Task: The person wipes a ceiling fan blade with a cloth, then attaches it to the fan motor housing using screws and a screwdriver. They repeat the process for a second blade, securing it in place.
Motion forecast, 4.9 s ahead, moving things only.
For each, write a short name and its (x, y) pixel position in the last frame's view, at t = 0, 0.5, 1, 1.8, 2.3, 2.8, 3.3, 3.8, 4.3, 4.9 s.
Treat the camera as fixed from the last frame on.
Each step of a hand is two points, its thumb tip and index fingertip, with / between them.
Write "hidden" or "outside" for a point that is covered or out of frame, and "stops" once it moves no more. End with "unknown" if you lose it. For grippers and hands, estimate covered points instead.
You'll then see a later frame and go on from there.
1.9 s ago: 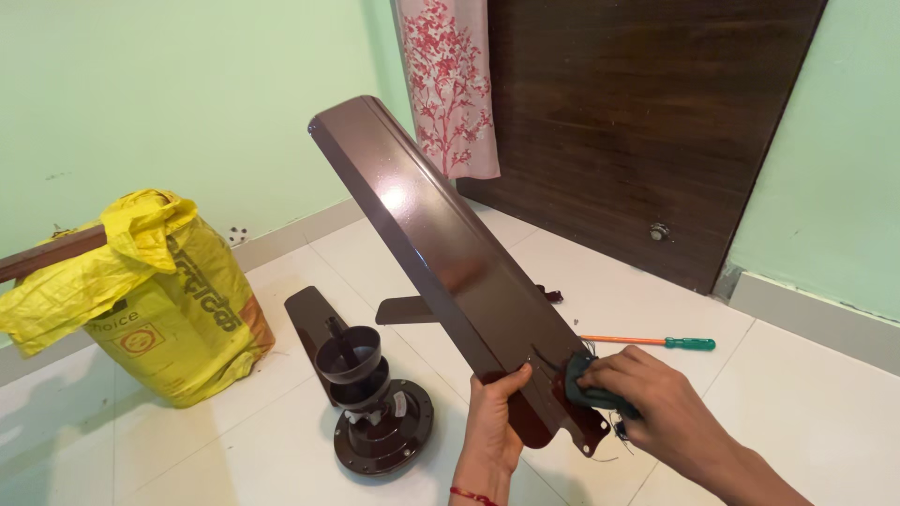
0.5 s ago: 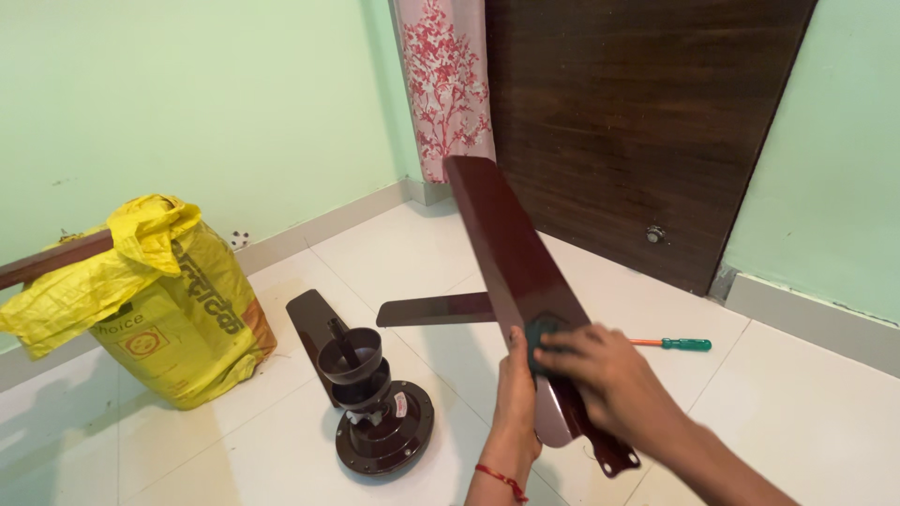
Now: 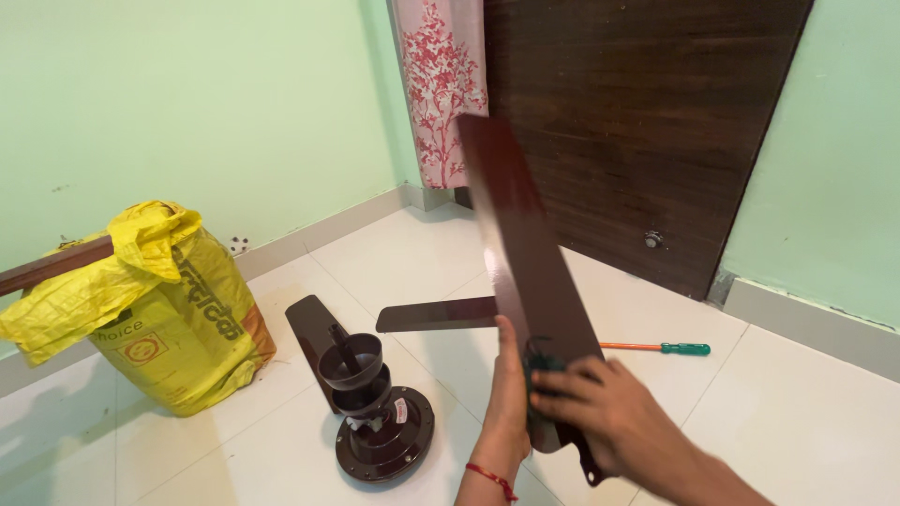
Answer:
dark brown fan blade: (532, 281) (551, 295) (564, 304) (562, 295) (554, 324) (566, 337) (570, 343) (576, 343) (604, 328) (578, 394)
dark green cloth: (544, 377) (538, 327) (545, 281) (616, 294) (580, 301) (562, 298) (564, 270) (653, 209) (754, 212) (602, 448)
left hand: (496, 318)/(556, 344) (574, 397)/(570, 368) (561, 406)/(540, 370) (548, 390)/(545, 368) (546, 339)/(531, 326) (556, 364)/(540, 333) (554, 378)/(542, 346) (538, 401)/(530, 372) (553, 367)/(540, 353) (530, 346)/(551, 347)
right hand: (580, 427)/(540, 399) (578, 360)/(536, 341) (576, 323)/(535, 294) (605, 291)/(603, 269) (579, 327)/(565, 295) (580, 320)/(551, 296) (587, 297)/(553, 273) (646, 211)/(642, 192) (692, 198)/(713, 201) (560, 461)/(572, 453)

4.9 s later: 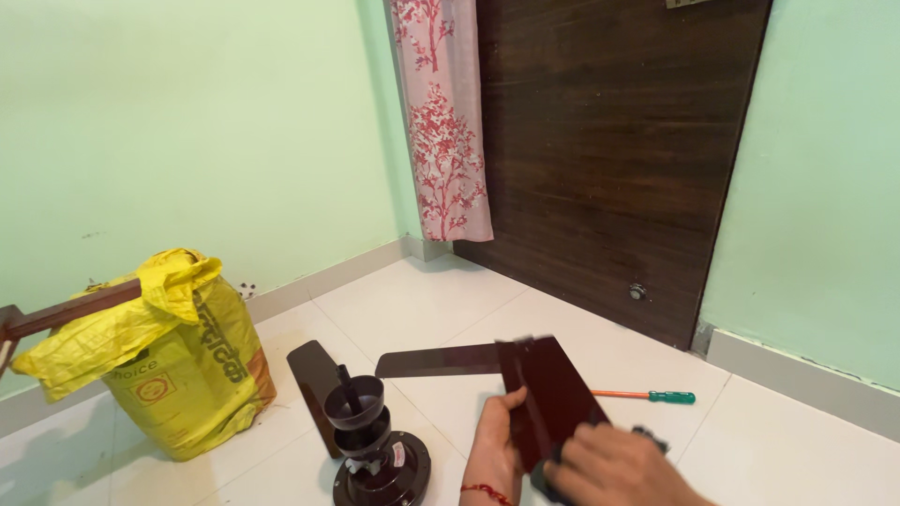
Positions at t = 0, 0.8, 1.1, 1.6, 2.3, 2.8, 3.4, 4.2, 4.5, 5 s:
dark brown fan blade: (565, 429) (540, 383) (548, 374) (550, 375) (558, 370) (537, 381) (539, 392) (525, 399) (533, 400) (537, 387)
dark green cloth: (584, 471) (536, 401) (533, 419) (523, 365) (612, 287) (558, 292) (546, 282) (546, 327) (556, 288) (561, 266)
left hand: (521, 383)/(540, 384) (500, 380)/(519, 369) (503, 380)/(509, 376) (533, 410)/(525, 366) (523, 429)/(522, 370) (506, 332)/(511, 329) (509, 346)/(509, 356) (480, 314)/(496, 337) (498, 329)/(504, 342) (492, 327)/(497, 348)
right hand: (546, 484)/(556, 476) (531, 431)/(529, 387) (545, 470)/(525, 417) (539, 405)/(518, 363) (598, 272)/(599, 257) (553, 305)/(553, 270) (546, 307)/(506, 286) (536, 367)/(505, 327) (542, 323)/(518, 282) (563, 287)/(551, 256)

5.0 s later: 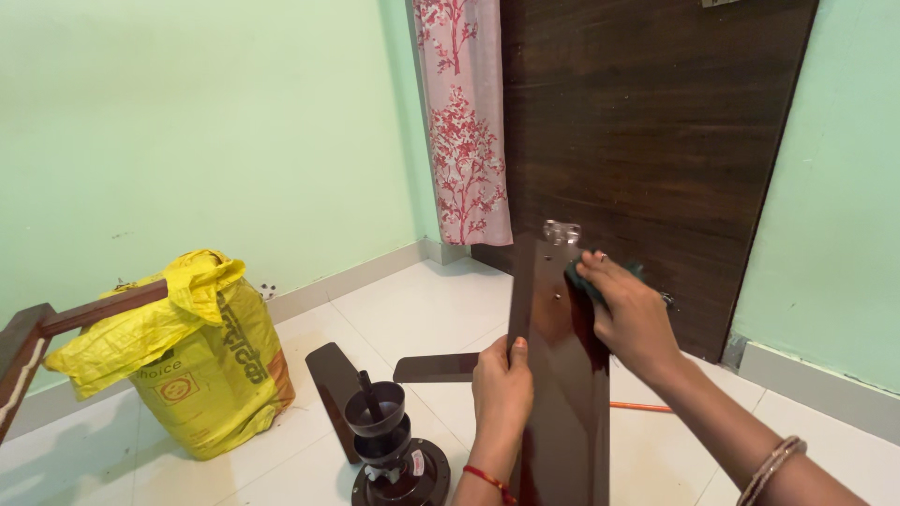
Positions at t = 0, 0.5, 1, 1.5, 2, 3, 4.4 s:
dark brown fan blade: (565, 401) (549, 401) (536, 386) (553, 380) (549, 361) (516, 377) (489, 356)
dark green cloth: (591, 277) (565, 358) (586, 363) (572, 280) (598, 263) (512, 392) (649, 446)
left hand: (520, 338)/(524, 360) (502, 331)/(516, 345) (486, 319)/(508, 340) (491, 313)/(508, 344) (518, 362)/(527, 350) (463, 343)/(486, 346) (466, 336)/(472, 342)
right hand: (593, 298)/(580, 266) (580, 378)/(544, 356) (557, 403)/(529, 364) (565, 300)/(566, 260) (591, 260)/(589, 239) (498, 419)/(489, 388) (662, 448)/(638, 429)

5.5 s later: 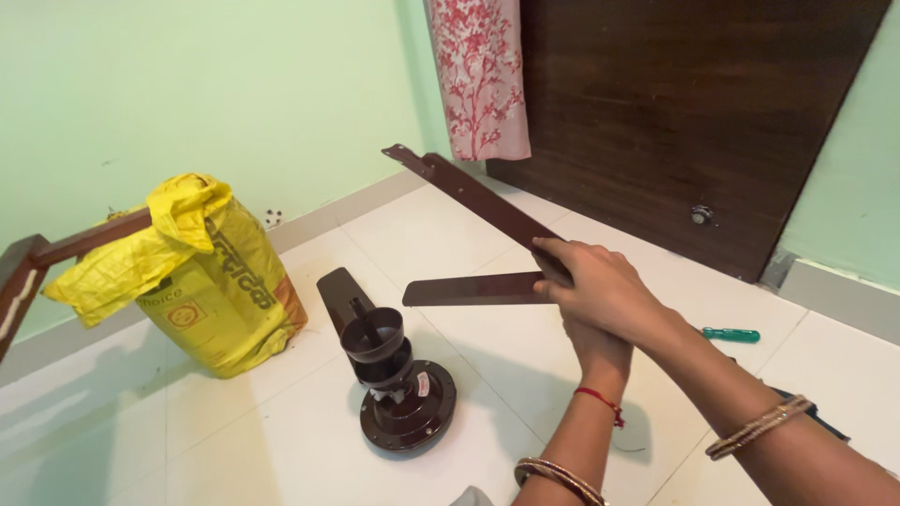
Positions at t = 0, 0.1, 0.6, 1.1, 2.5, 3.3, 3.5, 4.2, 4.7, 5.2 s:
dark brown fan blade: (548, 256) (547, 253) (719, 306) (662, 384) (591, 407) stops
left hand: (583, 270)/(605, 268) (595, 271)/(614, 265) (474, 304)/(474, 300) (474, 371)/(477, 374) (437, 423)/(370, 402) stops
right hand: (542, 286)/(541, 242) (543, 271)/(538, 243) (676, 281)/(660, 265) (617, 349)/(613, 343) (572, 447)/(533, 381) (574, 453)/(534, 385) (572, 454)/(534, 386) (571, 458)/(531, 391) (570, 456)/(529, 389) (507, 453)/(491, 374)

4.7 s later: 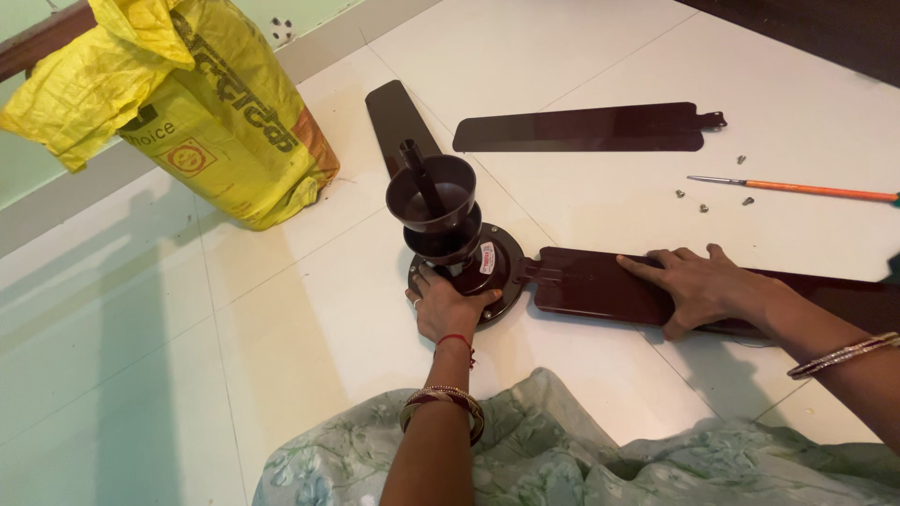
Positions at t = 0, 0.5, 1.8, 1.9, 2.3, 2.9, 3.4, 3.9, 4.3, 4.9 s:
dark brown fan blade: (720, 298) (722, 298) (716, 299) (716, 299) (715, 299) (717, 301) (717, 302) (711, 299) (713, 301) (728, 318)
right hand: (675, 346)/(624, 261) (592, 338)/(572, 241) (587, 337)/(557, 253) (587, 338)/(557, 253) (586, 339)/(556, 253) (584, 340)/(558, 253) (583, 339)/(557, 252) (583, 339)/(557, 249) (583, 338)/(556, 252) (576, 336)/(555, 245)

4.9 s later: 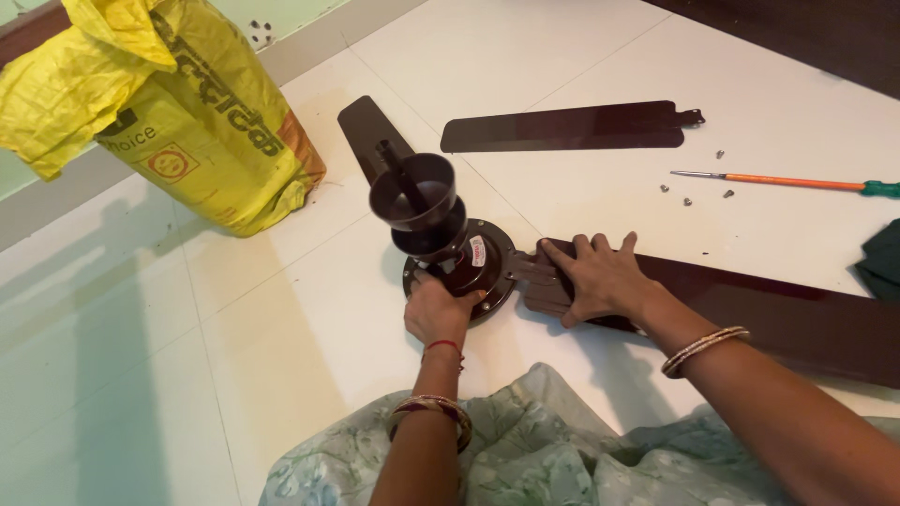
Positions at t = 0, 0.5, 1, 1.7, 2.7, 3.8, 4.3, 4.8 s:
left hand: (484, 296)/(423, 277) (475, 301)/(428, 270) (480, 300)/(421, 263) (483, 267)/(479, 265) (486, 273)/(484, 271) (515, 296)/(519, 270) (524, 319)/(533, 284) (439, 319)/(409, 293)
right hand: (569, 334)/(546, 243) (571, 334)/(544, 249) (570, 341)/(545, 252) (563, 340)/(547, 248) (565, 343)/(549, 253) (563, 341)/(551, 246) (564, 346)/(558, 250) (571, 344)/(566, 250)

